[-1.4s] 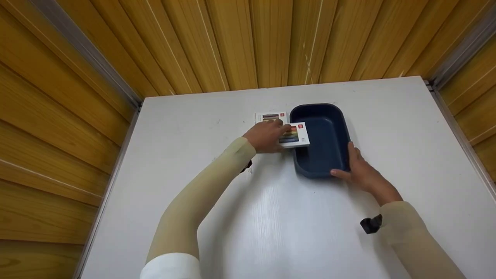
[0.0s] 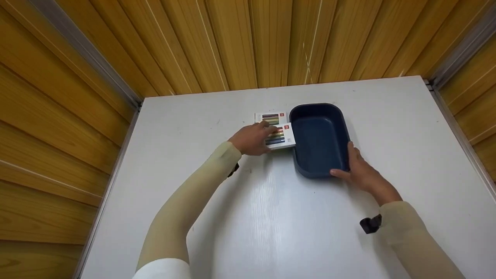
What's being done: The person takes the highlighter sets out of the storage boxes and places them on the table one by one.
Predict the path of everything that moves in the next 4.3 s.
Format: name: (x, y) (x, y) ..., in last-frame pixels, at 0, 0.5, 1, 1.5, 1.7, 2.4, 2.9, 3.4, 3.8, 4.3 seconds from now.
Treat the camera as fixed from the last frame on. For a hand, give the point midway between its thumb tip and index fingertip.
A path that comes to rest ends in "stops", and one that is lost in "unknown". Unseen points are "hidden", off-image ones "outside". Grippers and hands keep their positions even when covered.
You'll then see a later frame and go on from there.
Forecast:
white box of colored highlighters: (277, 136) (274, 139) (274, 145) (274, 151) (274, 153) (275, 158) (276, 159) stops
left hand: (279, 143) (276, 146) (275, 150) (275, 157) (275, 159) (276, 163) (277, 164) stops

